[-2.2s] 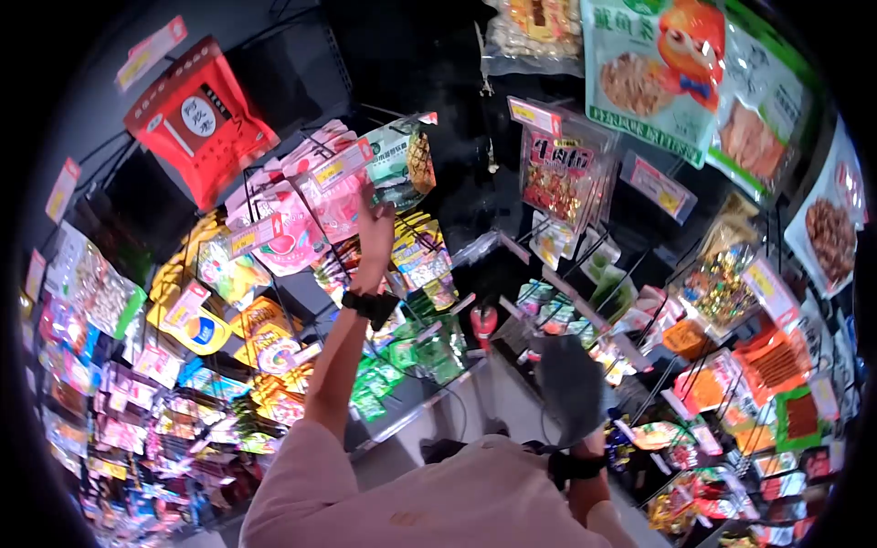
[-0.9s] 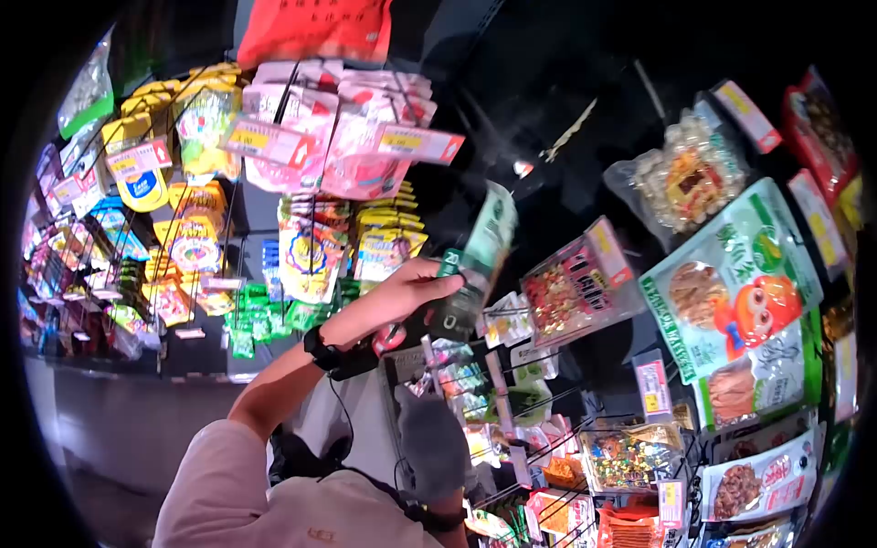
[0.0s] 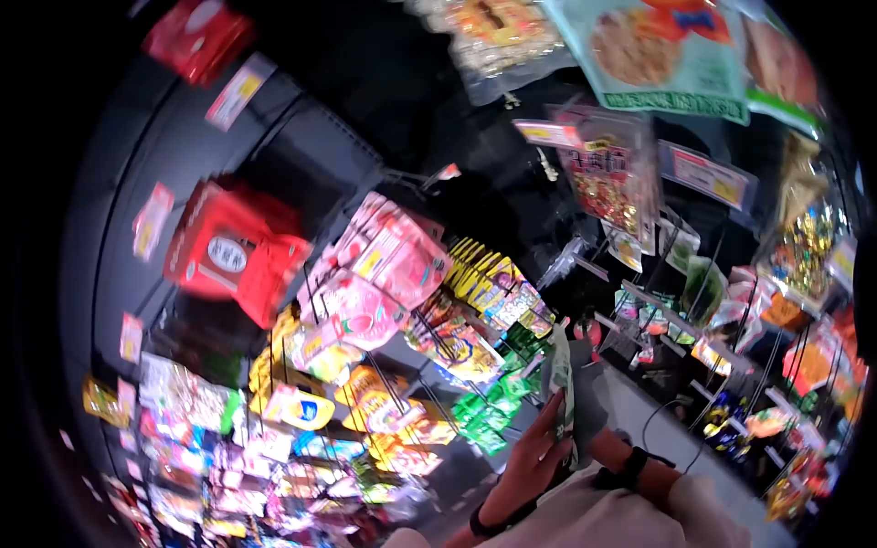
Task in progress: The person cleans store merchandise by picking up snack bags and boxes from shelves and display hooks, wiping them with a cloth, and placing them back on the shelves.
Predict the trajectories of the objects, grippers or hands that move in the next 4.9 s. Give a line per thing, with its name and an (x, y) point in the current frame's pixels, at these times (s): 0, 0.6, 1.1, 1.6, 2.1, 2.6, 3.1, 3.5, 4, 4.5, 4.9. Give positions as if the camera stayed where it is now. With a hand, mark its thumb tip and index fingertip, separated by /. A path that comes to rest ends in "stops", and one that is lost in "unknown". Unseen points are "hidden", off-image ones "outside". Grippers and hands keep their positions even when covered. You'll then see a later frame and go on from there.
green pineapple candy bag: (562, 390) (566, 382) (517, 423) (502, 401) (540, 348) (497, 413) (465, 425) (473, 426) (450, 409) (443, 350) (478, 301)
gray-blue cleaning cloth: (586, 397) (593, 407) (585, 413) (547, 438) (596, 453) (562, 451) (502, 447) (469, 466) (518, 437) (486, 325) (533, 313)
left hand: (562, 441)/(555, 441) (566, 435)/(563, 431) (481, 453)/(489, 455) (495, 402)/(505, 396) (518, 371)/(530, 370) (476, 457)/(494, 445) (458, 476)/(481, 460) (480, 486)/(491, 469) (458, 457)/(480, 436) (452, 386)/(474, 385) (460, 339)/(484, 332)
right hand: (555, 394)/(554, 370) (562, 426)/(565, 407) (547, 414)/(542, 392) (515, 422)/(516, 407) (567, 484)/(575, 445) (527, 499)/(526, 466) (481, 487)/(478, 455) (459, 493)/(452, 461) (505, 449)/(508, 419) (487, 363)/(482, 332) (522, 310)/(521, 287)

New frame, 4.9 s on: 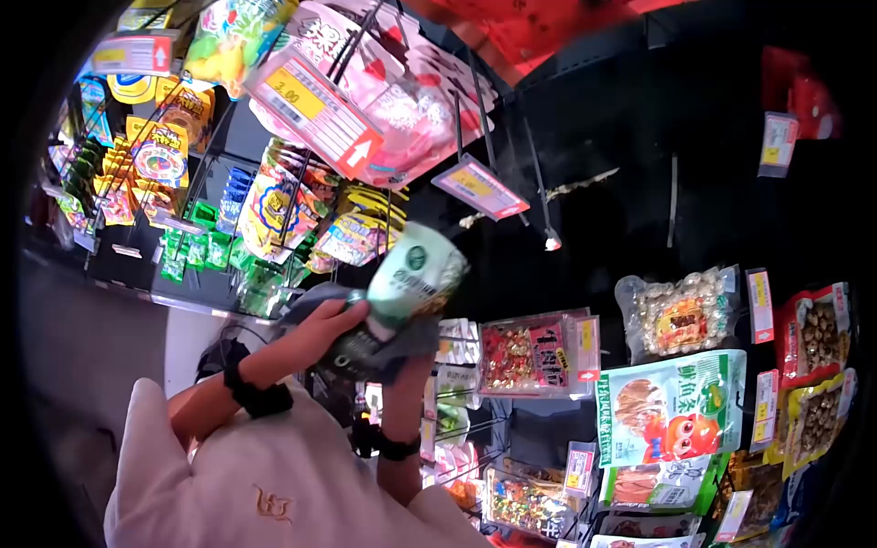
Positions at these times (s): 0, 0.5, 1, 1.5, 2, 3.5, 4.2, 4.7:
green pineapple candy bag: (404, 295) (477, 255) (479, 243) (476, 247) (470, 249) (462, 186) stops
gray-blue cleaning cloth: (404, 345) (465, 304) (465, 300) (467, 303) (462, 303) (340, 352) (272, 475) (270, 503)
pink strawberry jelly bag: (411, 116) (411, 116) (411, 116) (411, 116) (411, 116) (411, 116) (406, 137) (379, 211)
left hand: (361, 306)/(375, 321) (416, 273)/(416, 272) (423, 261)/(422, 260) (425, 268)/(425, 263) (420, 267)/(420, 264) (368, 158)/(366, 139) (376, 161)/(374, 166) (298, 268)/(294, 235)
right hand: (405, 336)/(419, 316) (481, 297)/(483, 287) (482, 289)/(485, 279) (488, 288)/(489, 280) (481, 286)/(483, 276) (333, 361)/(341, 339) (299, 495)/(293, 476) (297, 517)/(286, 490)

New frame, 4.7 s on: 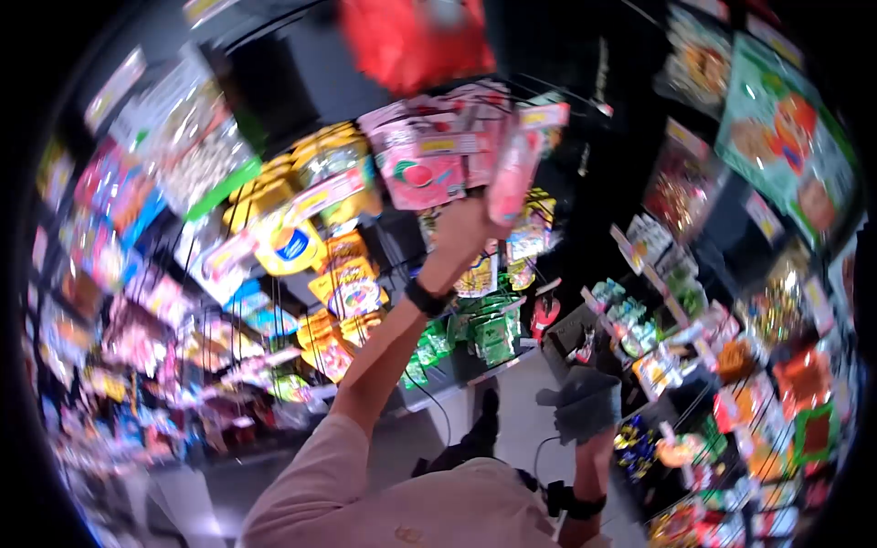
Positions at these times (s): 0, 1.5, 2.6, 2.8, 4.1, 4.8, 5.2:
gray-blue cleaning cloth: (582, 404) (582, 417) (508, 351) (513, 335) (558, 321) (525, 328) (407, 401)
pink strawberry jelly bag: (513, 171) (542, 364) (479, 253) (491, 211) (516, 135) (462, 168) (462, 168)
left hand: (502, 225)/(487, 216) (481, 413)/(487, 410) (471, 296)/(474, 292) (485, 249)/(486, 249) (531, 186)/(525, 177) (509, 348)/(497, 350) (421, 421)/(412, 435)
right hand: (607, 399)/(590, 384) (546, 408)/(546, 388) (481, 368)/(483, 345) (492, 350)/(495, 328) (546, 318)/(549, 302) (519, 352)/(519, 339) (423, 415)/(421, 403)

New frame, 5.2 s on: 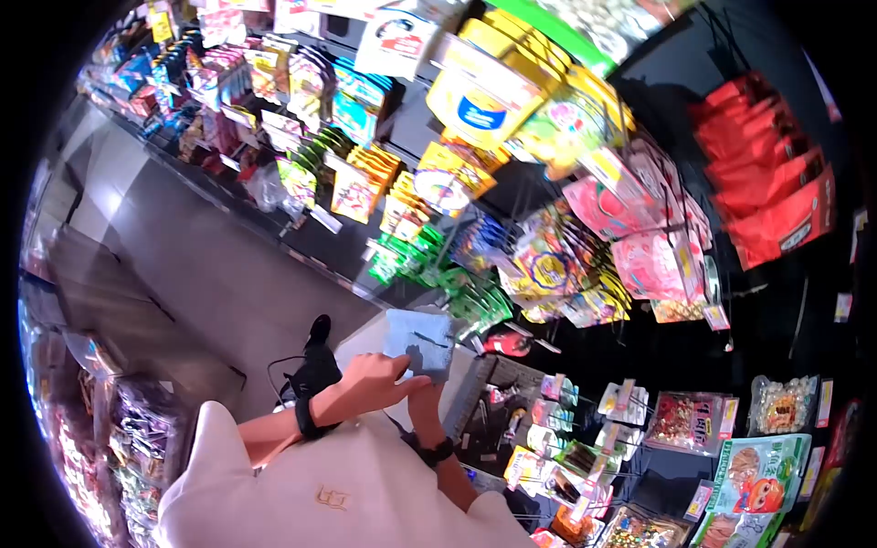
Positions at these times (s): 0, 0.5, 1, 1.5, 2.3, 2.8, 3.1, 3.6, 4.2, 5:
gray-blue cleaning cloth: (418, 342) (222, 203) (128, 148) (107, 111) hidden (114, 100) (143, 115) (182, 142) (179, 144) (197, 159)
left hand: (423, 381)/(395, 377) (204, 220)/(203, 237) (118, 144)/(112, 169) (96, 116)/(96, 126) unknown
right hand: (413, 363)/(418, 349) (221, 232)/(221, 227) (134, 168)/(134, 170) (105, 117)/(104, 121) unknown

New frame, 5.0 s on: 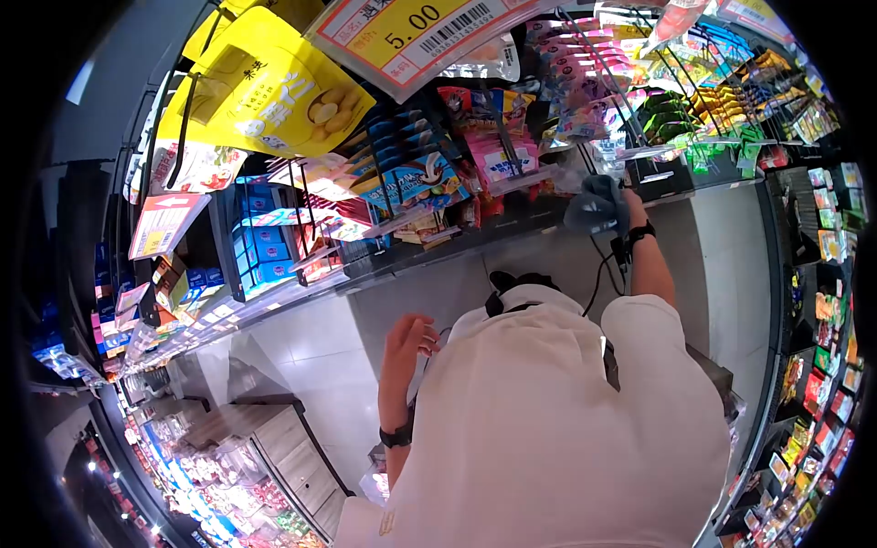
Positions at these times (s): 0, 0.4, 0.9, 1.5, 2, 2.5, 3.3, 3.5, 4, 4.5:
gray-blue cleaning cloth: (598, 208) (565, 270) (461, 264) (311, 341) (236, 388) (205, 394) (186, 368) (192, 370) (253, 378) (283, 386)
left hand: (418, 322)/(431, 323) (421, 323)/(433, 324) (404, 321)/(409, 308) (340, 368)/(321, 356) (251, 405)/(237, 398) (192, 406)/(197, 410) (188, 397)/(186, 392) (185, 409)/(184, 396) (122, 382)/(110, 379) (120, 335)/(97, 326)
right hand: (621, 188)/(612, 192) (567, 248)/(558, 248) (454, 240)/(439, 241) (316, 318)/(318, 327) (226, 375)/(230, 373) (226, 399)/(227, 386) (194, 366)/(190, 348) (205, 360)/(199, 343) (253, 394)/(255, 379) (287, 405)/(290, 392)

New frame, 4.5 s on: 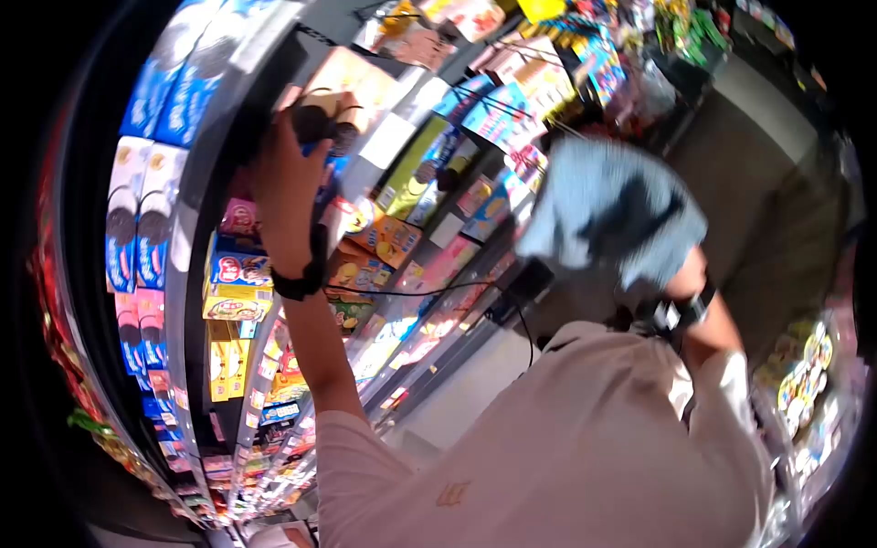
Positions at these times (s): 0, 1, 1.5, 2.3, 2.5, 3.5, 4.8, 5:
gray-blue cleaning cloth: (610, 212) (633, 219) (652, 226) (608, 236) (596, 246) (597, 212) (566, 222) (554, 228)
blue and tan Oreo box: (326, 116) (334, 102) (583, 235) (583, 288) (576, 294) (577, 271) (547, 253) (532, 240)
left hand: (326, 141)/(288, 110) (338, 129)/(295, 94) (602, 287)/(560, 249) (594, 303)/(568, 274) (585, 300)/(575, 288) (601, 287)/(568, 279) (556, 287)/(544, 274) (543, 281)/(535, 270)
right hand: (621, 248)/(619, 224) (684, 100)/(679, 80) (621, 230)/(602, 206) (604, 227)/(579, 221) (580, 237)/(569, 221) (602, 228)/(591, 203) (559, 210)/(549, 198) (547, 214)/(537, 208)

